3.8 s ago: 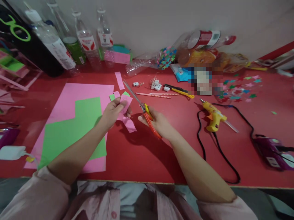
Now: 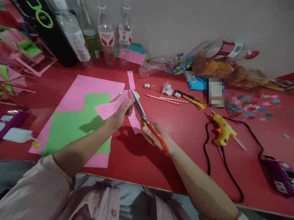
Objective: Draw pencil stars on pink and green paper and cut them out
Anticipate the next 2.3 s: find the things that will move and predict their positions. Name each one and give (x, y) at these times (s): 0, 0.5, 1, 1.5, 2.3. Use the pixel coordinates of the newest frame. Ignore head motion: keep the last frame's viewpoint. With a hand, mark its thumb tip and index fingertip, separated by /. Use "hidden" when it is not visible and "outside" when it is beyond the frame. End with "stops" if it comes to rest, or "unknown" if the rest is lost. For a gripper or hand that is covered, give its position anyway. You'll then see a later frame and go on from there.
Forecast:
scissors with orange and yellow handles: (146, 121) (146, 121) (146, 121) (146, 121) (157, 116)
pink paper strip with pencil stars: (113, 106) (112, 106) (112, 106) (113, 106) (131, 98)
left hand: (131, 97)/(130, 112) (130, 97)/(130, 110) (130, 97)/(130, 110) (131, 97)/(130, 110) (129, 92)/(128, 92)
right hand: (139, 126)/(148, 134) (139, 125)/(149, 134) (139, 125)/(150, 133) (140, 125)/(149, 133) (150, 120)/(155, 127)

